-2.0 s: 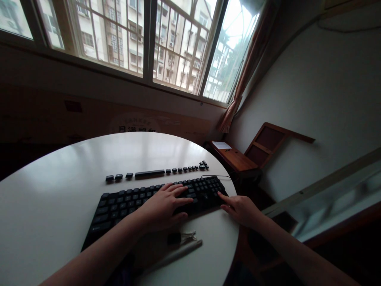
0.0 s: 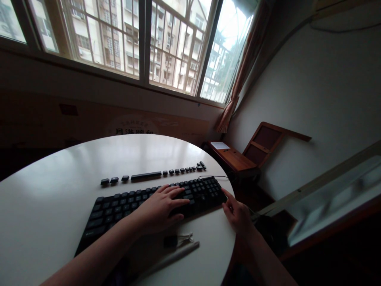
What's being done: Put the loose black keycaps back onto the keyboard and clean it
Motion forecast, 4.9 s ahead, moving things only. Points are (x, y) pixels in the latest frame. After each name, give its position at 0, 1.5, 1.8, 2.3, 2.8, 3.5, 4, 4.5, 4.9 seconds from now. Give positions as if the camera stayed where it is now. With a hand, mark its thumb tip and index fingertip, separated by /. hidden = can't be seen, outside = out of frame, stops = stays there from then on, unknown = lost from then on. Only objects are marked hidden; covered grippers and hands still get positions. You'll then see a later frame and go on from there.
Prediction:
small black keycap: (198, 164) (198, 164) (194, 163) (198, 160) (220, 191) (220, 192) hidden hidden hidden
right hand: (225, 205)/(223, 190) (199, 165)/(198, 163) (196, 163)/(195, 163) (200, 161)/(199, 161) (222, 194)/(219, 193) (224, 197)/(219, 194) (225, 180)/(219, 179) (202, 162)/(204, 162) (200, 163)/(202, 164)

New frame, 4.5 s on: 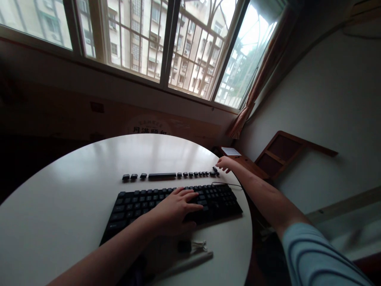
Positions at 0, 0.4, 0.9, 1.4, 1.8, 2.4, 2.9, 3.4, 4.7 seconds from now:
small black keycap: (214, 168) (215, 169) (237, 161) (245, 203) (241, 202) (238, 203) hidden hidden hidden
small black keycap: (126, 177) (126, 177) (126, 177) (126, 177) (126, 177) (126, 177) (126, 177) (126, 177) (112, 169)
left hand: (193, 227)/(204, 209) (194, 227)/(204, 210) (193, 226)/(204, 209) (192, 224)/(204, 209) (192, 224)/(204, 209) (193, 223)/(204, 209) (193, 222)/(205, 208) (192, 221)/(204, 209) (117, 167)/(117, 168)
right hand: (215, 166)/(217, 167) (213, 167)/(215, 169) (236, 165)/(234, 161) (245, 204)/(245, 201) (243, 203)/(241, 203) (240, 204)/(239, 205) (240, 217)/(240, 200) (240, 217)/(238, 201) (192, 200)/(182, 197)

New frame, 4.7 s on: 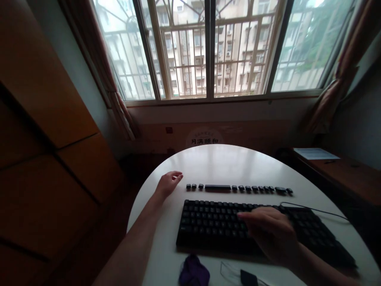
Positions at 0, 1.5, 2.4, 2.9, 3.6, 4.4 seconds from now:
small black keycap: (180, 176) (176, 232) (183, 232) (184, 232) hidden hidden
small black keycap: (189, 187) (189, 187) (189, 187) (189, 187) (189, 185) (186, 238)
left hand: (183, 174)/(183, 175) (176, 237)/(178, 230) (176, 243)/(185, 231) (177, 249)/(184, 232) (176, 251)/(182, 236) (174, 251)/(179, 237)
right hand: (249, 221)/(236, 216) (249, 209)/(239, 205) (247, 204)/(239, 201) (209, 194)/(202, 193) (194, 189)/(191, 188) (192, 244)/(187, 243)

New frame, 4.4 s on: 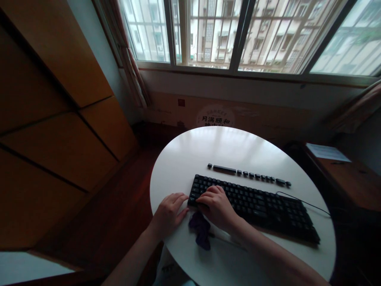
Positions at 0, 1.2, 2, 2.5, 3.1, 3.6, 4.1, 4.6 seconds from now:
small black keycap: (210, 166) (210, 166) (213, 195) (205, 202) stops
left hand: (186, 207)/(189, 199) (188, 209)/(199, 202) (185, 209)/(197, 201) (185, 209)/(196, 199) (187, 209)/(198, 200) (186, 210)/(198, 201) (186, 209)/(198, 200) (186, 205)/(197, 196)
right hand: (199, 205)/(196, 204) (215, 165)/(211, 162) (213, 196)/(214, 193) (203, 206)/(204, 204) stops

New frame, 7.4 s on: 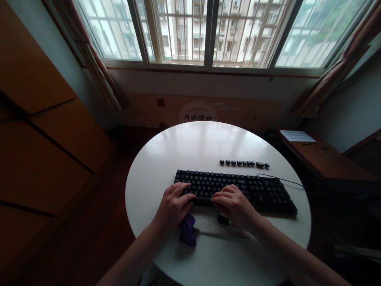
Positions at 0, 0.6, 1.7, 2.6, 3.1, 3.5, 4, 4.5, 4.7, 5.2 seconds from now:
long black spacebar keycap: (202, 201) (207, 201) (211, 202) (206, 201) (212, 200) stops
small black keycap: (222, 162) (222, 162) (222, 162) (222, 162) (222, 162) (222, 162) (219, 159) (227, 197) (227, 200) (228, 202)
left hand: (190, 200)/(195, 196) (190, 200)/(195, 199) (193, 204)/(200, 200) (186, 198)/(191, 192) (202, 182)/(208, 173) (209, 202)/(221, 178) (210, 201)/(220, 177) (212, 201)/(221, 178) (214, 198)/(221, 177) (212, 174)/(216, 163)
right hand: (214, 204)/(211, 204) (220, 202)/(226, 207) (226, 204)/(234, 211) (224, 206)/(222, 205) (223, 203)/(220, 200) (229, 162)/(226, 163) (220, 160)/(218, 161) (228, 204)/(228, 200) stops

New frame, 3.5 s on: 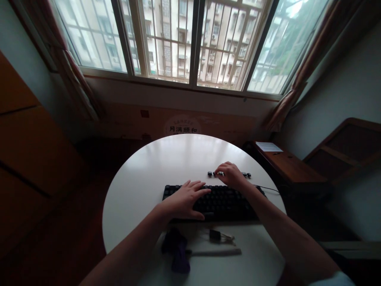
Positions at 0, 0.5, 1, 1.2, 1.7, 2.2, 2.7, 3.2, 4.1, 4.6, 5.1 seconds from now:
small black keycap: (210, 174) (208, 172) (219, 211) (219, 214) (221, 216) (221, 216) hidden hidden hidden hidden hidden
small black keycap: (217, 175) (217, 175) (217, 175) (217, 175) (217, 175) (217, 175) (217, 175) (217, 175) (227, 210) (228, 213) hidden
left hand: (202, 218)/(211, 192) (202, 217)/(210, 190) (204, 217)/(211, 191) (206, 213)/(212, 190) (203, 188)/(206, 177) (204, 191)/(208, 182) (207, 205)/(217, 202) (212, 219)/(220, 215) (214, 214)/(221, 211) (220, 224)/(228, 216) (218, 221)/(227, 215)
right hand: (217, 175)/(215, 175) (209, 173)/(207, 174) (220, 218)/(219, 214) (220, 218)/(218, 214) (221, 216)/(220, 215) (220, 216)/(221, 219) (229, 204)/(223, 201) (223, 170)/(220, 168) (229, 215)/(225, 211) (226, 215)/(223, 212) (232, 192)/(228, 189)

